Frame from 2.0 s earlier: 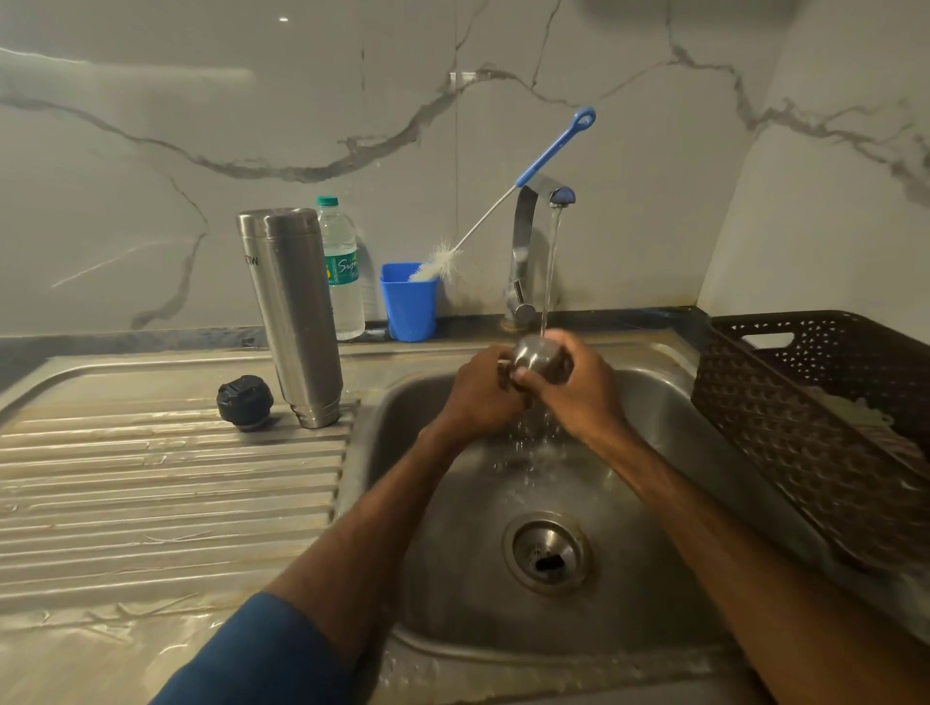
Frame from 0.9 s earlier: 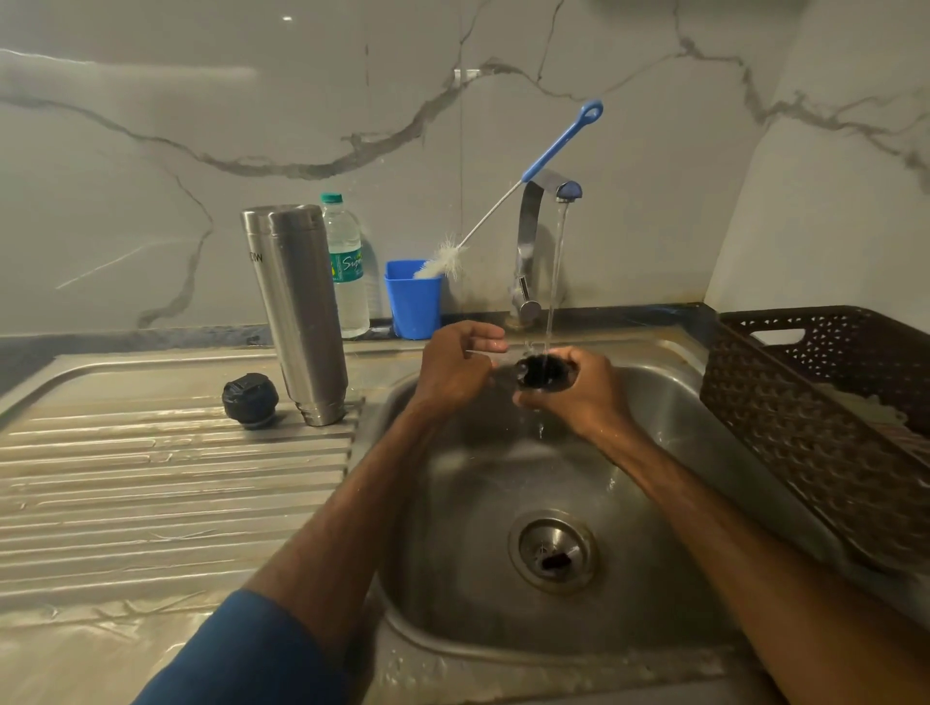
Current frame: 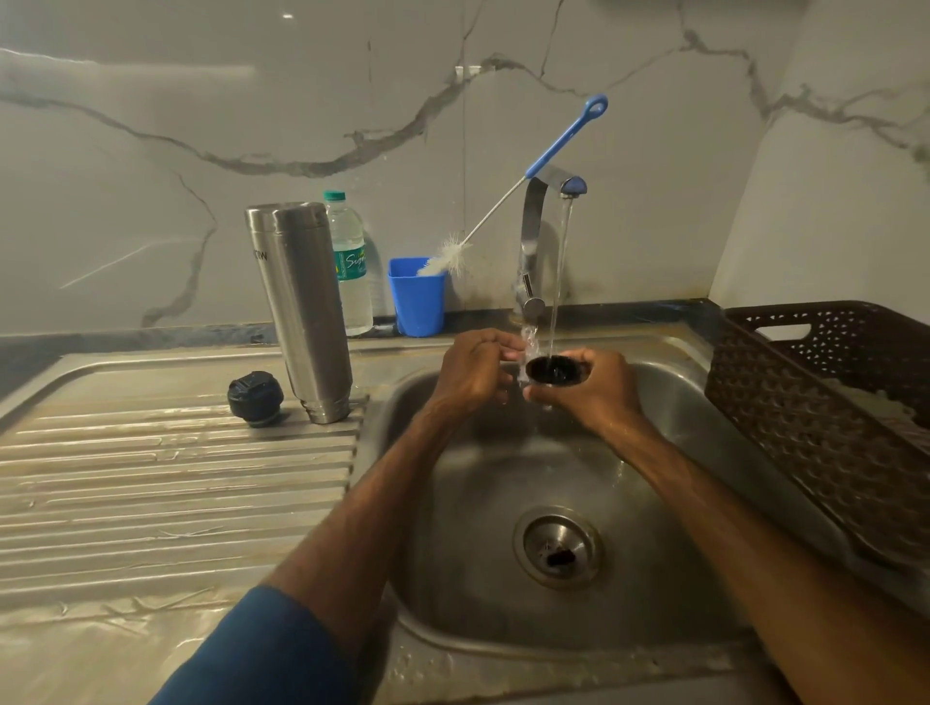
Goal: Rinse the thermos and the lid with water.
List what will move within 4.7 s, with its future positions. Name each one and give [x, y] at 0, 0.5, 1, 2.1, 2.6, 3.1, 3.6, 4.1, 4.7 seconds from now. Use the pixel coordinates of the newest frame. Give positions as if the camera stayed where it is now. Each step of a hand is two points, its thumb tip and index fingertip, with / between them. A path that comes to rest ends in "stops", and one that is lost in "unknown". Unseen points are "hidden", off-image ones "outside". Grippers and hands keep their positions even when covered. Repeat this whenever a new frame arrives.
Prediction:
steel cup-shaped thermos lid: [554, 372] [552, 361] [553, 355] [532, 367] [528, 336] [521, 388] [514, 388] [431, 392] [191, 407]
left hand: [497, 348]/[518, 351] [518, 351]/[528, 369] [504, 319]/[516, 318] [496, 349]/[504, 316] [464, 375]/[480, 351] [459, 380]/[477, 355] [507, 371]/[495, 357] [446, 419]/[424, 382] [182, 412]/[171, 374]
right hand: [526, 386]/[553, 353] [529, 378]/[547, 362] [545, 359]/[545, 364] [509, 386]/[532, 363] [496, 353]/[527, 315] [492, 409]/[521, 371] [488, 414]/[505, 379] [399, 478]/[427, 367] [326, 446]/[339, 413]

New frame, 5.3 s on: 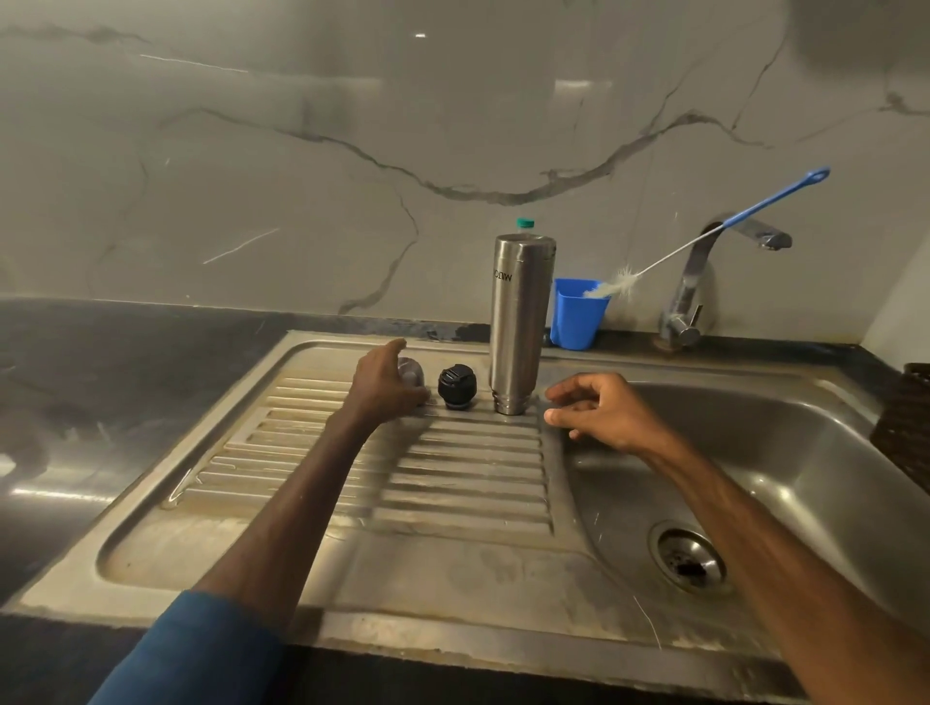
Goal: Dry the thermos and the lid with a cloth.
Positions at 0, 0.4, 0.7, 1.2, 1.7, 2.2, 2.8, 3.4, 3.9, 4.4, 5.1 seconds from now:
steel thermos bottle: [520, 323] [520, 323] [519, 323] [567, 304] [714, 394] [732, 388] [715, 401] [717, 409] [726, 413] stops
left hand: [426, 390]/[402, 347] [447, 335]/[452, 318] [458, 340]/[466, 327] [494, 320]/[498, 315] [734, 340]/[732, 377] [727, 382]/[722, 403] [714, 369]/[725, 398] [731, 377]/[736, 409] [743, 388]/[740, 414] [734, 381]/[734, 404] [739, 389]/[729, 408]
right hand: [548, 419]/[549, 398] [520, 361]/[564, 318] [494, 342]/[536, 305] [537, 347]/[577, 299] [726, 412]/[722, 338] [766, 376]/[770, 357] [765, 366]/[765, 347] outside outside outside outside

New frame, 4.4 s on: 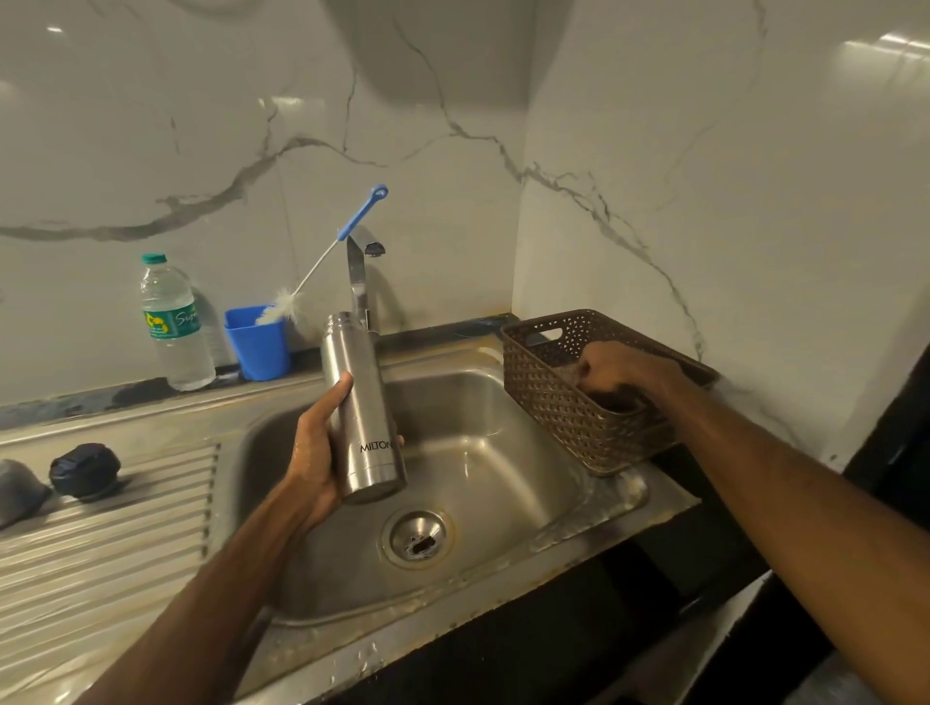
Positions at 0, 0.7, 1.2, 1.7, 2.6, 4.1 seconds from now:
steel thermos bottle: [359, 408] [366, 412] [367, 415] [361, 420] [336, 414] [300, 407]
red checked cloth: hidden [592, 304] [493, 259] [408, 366] [377, 424] [346, 445]
left hand: [358, 380]/[381, 397] [365, 386]/[383, 401] [357, 385]/[389, 411] [346, 391]/[383, 422] [311, 389]/[353, 407] [276, 383]/[326, 402]
right hand: [575, 385]/[585, 391] [616, 280]/[610, 297] [488, 251]/[498, 240] [402, 372]/[408, 346] [393, 434]/[354, 389] [375, 460]/[335, 414]

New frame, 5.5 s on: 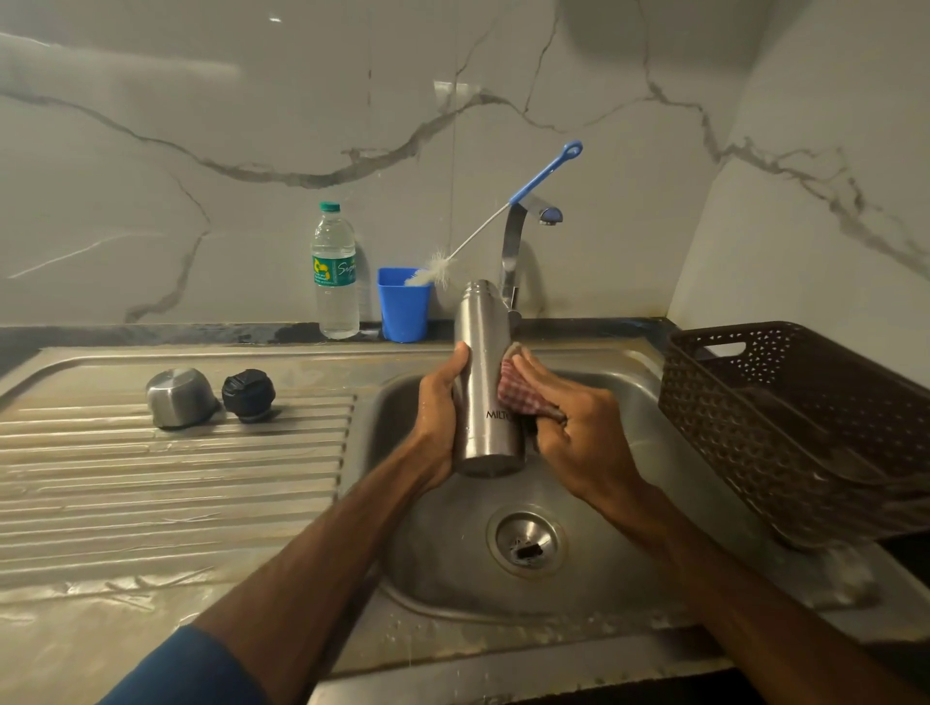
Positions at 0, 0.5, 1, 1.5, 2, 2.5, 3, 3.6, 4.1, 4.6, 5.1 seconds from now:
steel thermos bottle: [485, 381] [487, 385] [486, 387] [511, 400] [508, 410] [510, 417] [510, 418] [521, 424] [484, 396] [475, 387] [460, 376]
red checked cloth: [523, 388] [503, 431] [516, 405] [558, 362] [539, 401] [551, 382] [577, 362] [592, 357] [536, 391] [521, 406] [503, 425]
left hand: [464, 349]/[498, 373] [471, 351]/[503, 378] [475, 350]/[503, 376] [502, 363]/[523, 400] [509, 369]/[527, 406] [512, 377]/[526, 418] [513, 382]/[523, 420] [520, 381]/[525, 421] [472, 358]/[505, 389] [457, 348]/[490, 376] [435, 345]/[467, 369]
right hand: [540, 412]/[518, 355] [533, 440]/[488, 388] [544, 420]/[507, 363] [578, 386]/[559, 328] [562, 409]/[525, 362] [573, 391]/[537, 344] [596, 379]/[569, 325] [604, 377]/[593, 317] [553, 407]/[527, 347] [522, 422]/[514, 362] [520, 443]/[490, 388]

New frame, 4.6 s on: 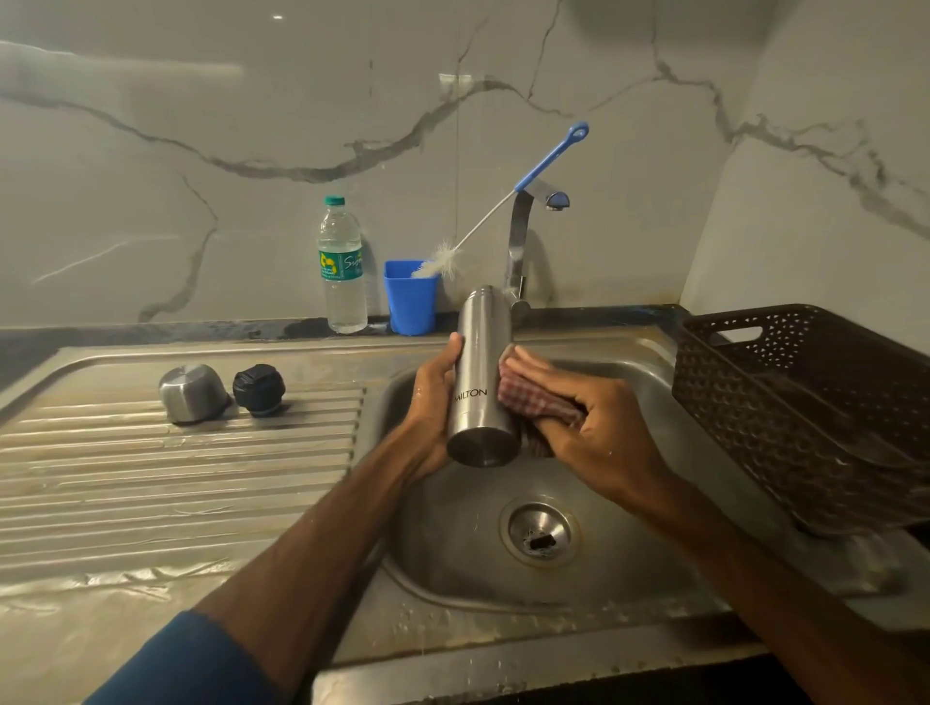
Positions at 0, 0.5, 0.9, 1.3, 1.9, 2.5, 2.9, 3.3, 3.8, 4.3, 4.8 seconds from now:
steel thermos bottle: [484, 378] [468, 367] [467, 365] [468, 366] [483, 372] [491, 375] [501, 386] [513, 394] [538, 410] [541, 422] [502, 390]
red checked cloth: [530, 395] [512, 415] [515, 423] [520, 414] [528, 397] [529, 416] [549, 392] [563, 376] [592, 357] [603, 353] [578, 383]
left hand: [465, 338]/[498, 367] [442, 336]/[475, 360] [441, 335]/[478, 359] [442, 335]/[477, 357] [461, 338]/[493, 361] [469, 341]/[501, 362] [486, 346]/[518, 372] [503, 355]/[534, 388] [529, 366]/[550, 405] [533, 378]/[556, 415] [505, 348]/[529, 385]
right hand: [532, 411]/[522, 350] [530, 433]/[498, 377] [536, 434]/[495, 383] [537, 427]/[502, 372] [543, 409]/[514, 357] [547, 422]/[508, 376] [564, 398]/[529, 351] [575, 392]/[548, 333] [600, 381]/[590, 319] [617, 380]/[597, 314] [580, 383]/[581, 335]

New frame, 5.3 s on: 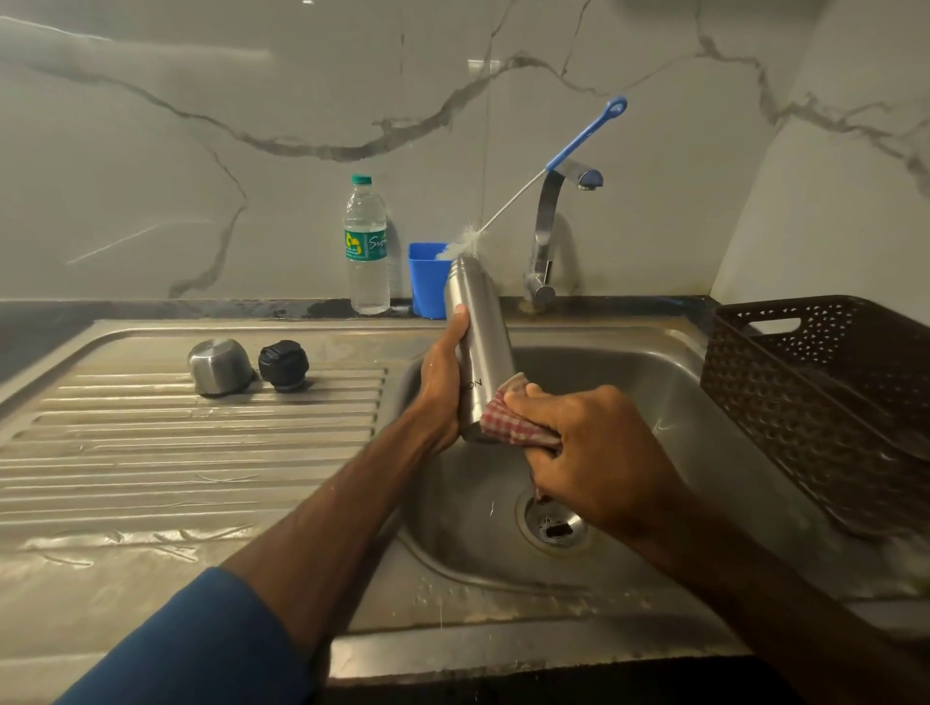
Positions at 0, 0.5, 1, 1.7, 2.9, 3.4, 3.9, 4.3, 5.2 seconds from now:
steel thermos bottle: [482, 346] [487, 345] [502, 350] [506, 358] [530, 376] [532, 394] [545, 401] [544, 410] [491, 358]
red checked cloth: [513, 420] [535, 414] [550, 379] [546, 364] [568, 359] [575, 349] [616, 333] [610, 345] [540, 430]
left hand: [465, 309]/[479, 336] [465, 310]/[492, 338] [475, 312]/[508, 338] [491, 313]/[526, 346] [528, 320]/[555, 359] [544, 341]/[556, 380] [554, 352]/[568, 398] [533, 353]/[552, 384] [476, 311]/[495, 342]
right hand: [520, 442]/[505, 403] [542, 409]/[521, 373] [557, 390]/[546, 334] [565, 384]/[543, 323] [592, 378]/[569, 313] [596, 372]/[577, 309] [626, 361]/[620, 295] [621, 363]/[616, 311] [546, 425]/[524, 383]

